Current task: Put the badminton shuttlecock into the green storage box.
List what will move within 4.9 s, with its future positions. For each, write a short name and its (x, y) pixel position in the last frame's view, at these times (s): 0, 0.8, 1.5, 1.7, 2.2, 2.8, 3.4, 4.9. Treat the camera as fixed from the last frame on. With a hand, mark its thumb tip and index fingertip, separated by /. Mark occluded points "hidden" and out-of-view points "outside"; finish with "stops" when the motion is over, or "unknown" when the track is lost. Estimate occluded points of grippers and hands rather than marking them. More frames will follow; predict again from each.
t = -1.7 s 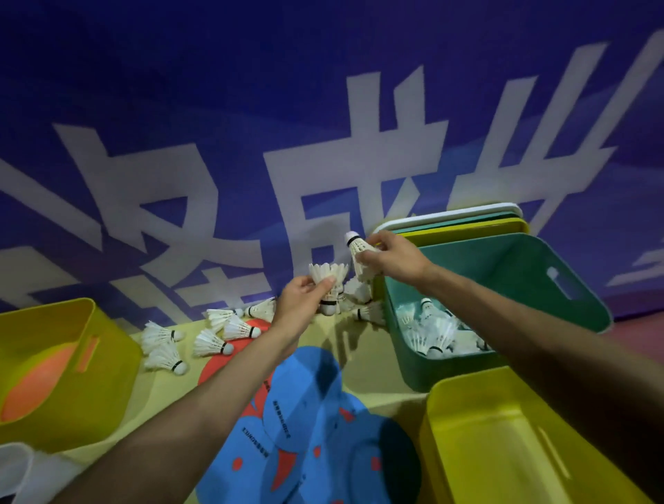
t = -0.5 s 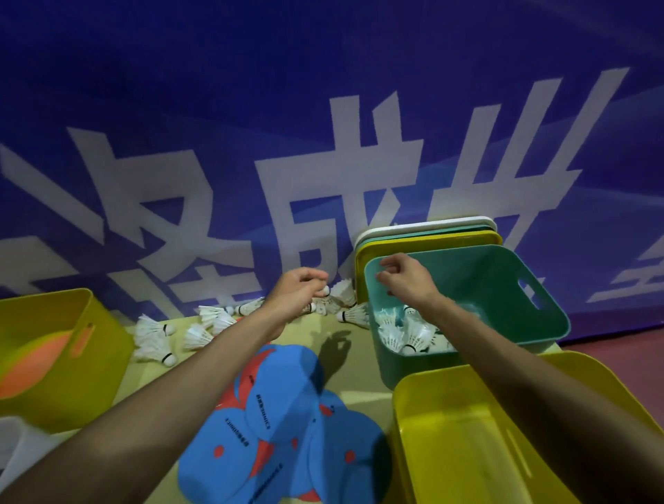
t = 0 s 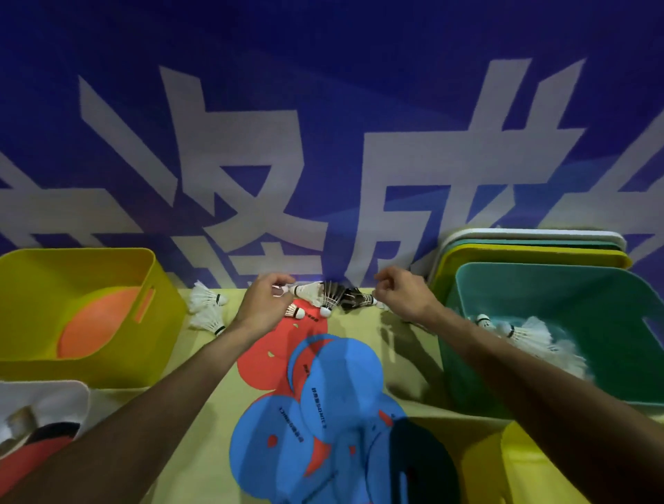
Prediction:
white shuttlecock: (292, 311) (291, 309) (312, 295) (338, 271) (473, 264) hidden hidden hidden
white shuttlecock: (250, 314) (250, 314) (250, 314) (250, 314) (250, 314) (250, 314) (250, 314) (267, 349)
black shuttlecock: (355, 299) (349, 301) (357, 298) (377, 270) (523, 249) (589, 301) hidden (544, 343)
black shuttlecock: (330, 296) (330, 296) (330, 296) (330, 296) (330, 296) (330, 296) (330, 296) (353, 327)
left hand: (288, 291)/(295, 280) (279, 312)/(292, 295) (313, 299)/(308, 288) (347, 272)/(338, 269) (483, 250)/(480, 260) (549, 281)/(533, 277) (376, 269)/(383, 261) (274, 349)/(264, 343)
right hand: (376, 290)/(375, 278) (357, 310)/(356, 290) (352, 309)/(361, 299) (369, 279)/(375, 270) (515, 261)/(522, 255) (590, 321)/(601, 311) (438, 282)/(449, 264) (352, 330)/(356, 315)

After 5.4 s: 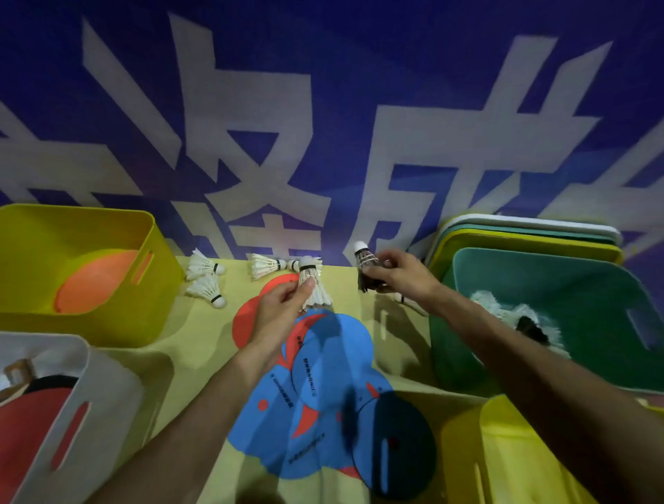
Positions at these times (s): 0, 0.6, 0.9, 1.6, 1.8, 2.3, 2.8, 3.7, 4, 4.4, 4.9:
white shuttlecock: (312, 287) (506, 301) (543, 337) hidden hidden hidden hidden hidden hidden hidden hidden
black shuttlecock: (367, 268) (535, 293) (545, 320) (535, 330) (535, 330) hidden hidden hidden hidden hidden hidden
white shuttlecock: (206, 290) (206, 290) (206, 290) (206, 290) (206, 290) (206, 287) (217, 289) (327, 248) (433, 264) (508, 298) hidden
white shuttlecock: (307, 265) (307, 265) (307, 265) (307, 265) (307, 265) (300, 265) (308, 278) (390, 248) (493, 265) (547, 312) hidden
left hand: (317, 276)/(313, 294) (508, 288)/(507, 299) (528, 290)/(502, 290) (347, 277)/(354, 271) (283, 278)/(292, 269) (218, 290)/(203, 294) (231, 286)/(216, 297) (331, 247)/(328, 248) (441, 266)/(429, 259) (511, 306)/(492, 292) (439, 286)/(443, 281)
right hand: (361, 269)/(370, 262) (563, 296)/(562, 291) (588, 304)/(591, 304) (392, 260)/(392, 251) (338, 260)/(343, 250) (291, 275)/(298, 252) (300, 281)/(307, 261) (391, 234)/(394, 240) (509, 260)/(504, 262) (572, 302)/(564, 308) (500, 272)/(495, 269)

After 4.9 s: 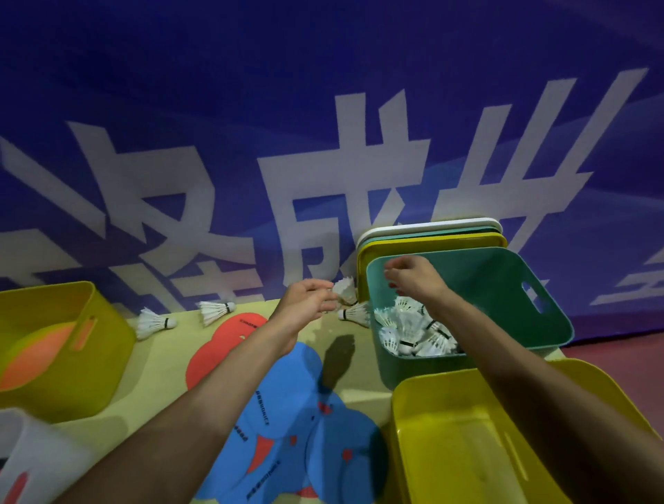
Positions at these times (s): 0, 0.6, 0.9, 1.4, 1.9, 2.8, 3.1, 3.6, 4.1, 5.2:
white shuttlecock: (154, 323) (154, 323) (154, 323) (168, 326) (182, 329) (241, 306) (337, 311) (412, 319) hidden hidden
white shuttlecock: (216, 311) (216, 311) (216, 311) (208, 312) (216, 326) (295, 278) (396, 281) hidden hidden hidden
white shuttlecock: (325, 298) (325, 298) (325, 298) (325, 298) (325, 298) (325, 298) (325, 298) (325, 298) (325, 298) (302, 308)
white shuttlecock: (345, 290) (345, 290) (345, 290) (345, 290) (345, 290) (345, 290) (345, 290) (345, 290) (345, 290) (333, 295)
left hand: (332, 293)/(337, 287) (187, 311)/(197, 304) (157, 310)/(167, 304) (157, 323)/(164, 310) (170, 334)/(174, 324) (238, 304)/(243, 304) (334, 307)/(336, 307) (389, 290)/(384, 287) (318, 279)/(325, 276) (294, 298)/(297, 291)
right hand: (383, 270)/(381, 269) (242, 294)/(241, 293) (206, 311)/(211, 299) (200, 319)/(205, 306) (208, 329)/(211, 312) (283, 282)/(292, 280) (393, 287)/(401, 282) (456, 291)/(460, 283) (373, 267)/(375, 257) (329, 301)/(332, 297)

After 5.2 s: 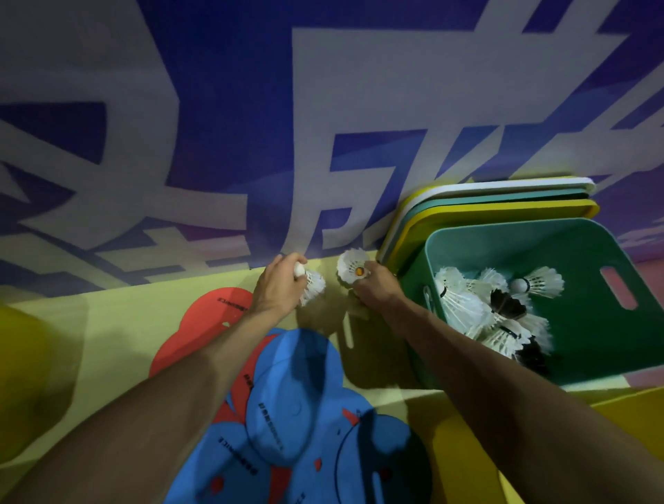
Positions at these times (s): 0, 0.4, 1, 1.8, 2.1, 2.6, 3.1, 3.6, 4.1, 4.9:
white shuttlecock: (309, 283) (299, 247) (452, 250) hidden hidden hidden hidden hidden hidden hidden
white shuttlecock: (353, 267) (345, 240) (548, 246) hidden hidden hidden hidden hidden hidden hidden
white shuttlecock: (376, 291) (376, 291) (376, 291) (376, 291) (376, 291) (380, 289) (375, 297) (385, 265) (467, 288) hidden
left hand: (303, 275)/(306, 263) (284, 258)/(274, 254) (452, 285)/(439, 273) (453, 306)/(471, 295) (387, 295)/(396, 282) (370, 305)/(367, 269) (351, 300)/(365, 284) (391, 289)/(374, 275) (477, 329)/(474, 287) (534, 366)/(566, 348)
right hand: (358, 282)/(357, 273) (347, 266)/(362, 242) (587, 278)/(579, 275) (551, 302)/(540, 280) (472, 281)/(466, 261) (447, 238)/(448, 228) (469, 257)/(468, 247) (450, 267)/(456, 247) (525, 297)/(523, 257) (582, 318)/(585, 289)

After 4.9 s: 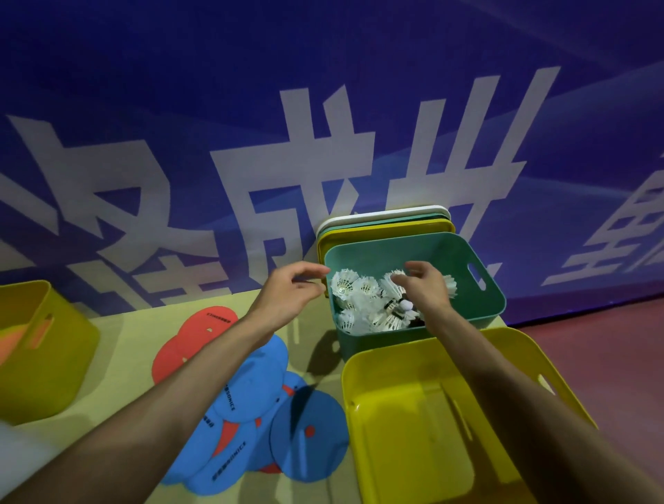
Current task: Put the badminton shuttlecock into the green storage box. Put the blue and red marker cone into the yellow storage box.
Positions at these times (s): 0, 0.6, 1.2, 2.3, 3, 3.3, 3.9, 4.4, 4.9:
blue marker disc: (195, 447) (195, 447) (189, 433) (188, 431) (233, 394) (357, 412) (417, 435) (397, 447) (395, 458)
blue marker disc: (250, 387) (250, 387) (246, 384) (230, 375) (314, 331) (404, 346) (481, 406) (426, 434) (419, 422)
left hand: (326, 286)/(330, 270) (221, 360)/(229, 347) (161, 443)/(146, 432) (155, 435)/(160, 433) (185, 374)/(197, 382) (320, 379)/(326, 382) (400, 419)/(398, 407) (391, 399)/(389, 386) (353, 368)/(361, 359)
right hand: (389, 276)/(404, 264) (269, 305)/(269, 293) (259, 387)/(272, 377) (241, 372)/(243, 356) (340, 304)/(322, 294) (429, 311)/(412, 308) (484, 364)/(470, 363) (433, 391)/(425, 394) (429, 368)/(424, 375)

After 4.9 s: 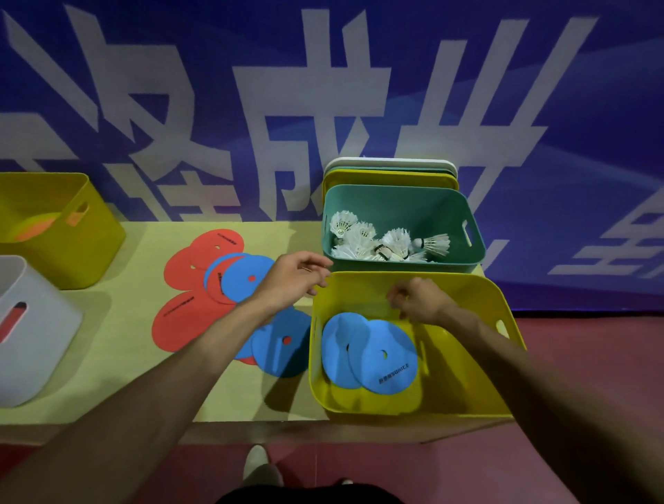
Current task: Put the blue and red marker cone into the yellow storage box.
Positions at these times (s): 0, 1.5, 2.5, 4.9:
red marker disc: (191, 319) (214, 327) (201, 328) (342, 377)
blue marker disc: (284, 341) (278, 337) (269, 344) (399, 374)
left hand: (324, 273)/(331, 266) (181, 326)/(159, 316) (162, 329)/(159, 317) (365, 334)/(362, 319)
right hand: (397, 296)/(392, 302) (282, 339)/(295, 318) (278, 311)/(283, 309) (422, 355)/(425, 361)

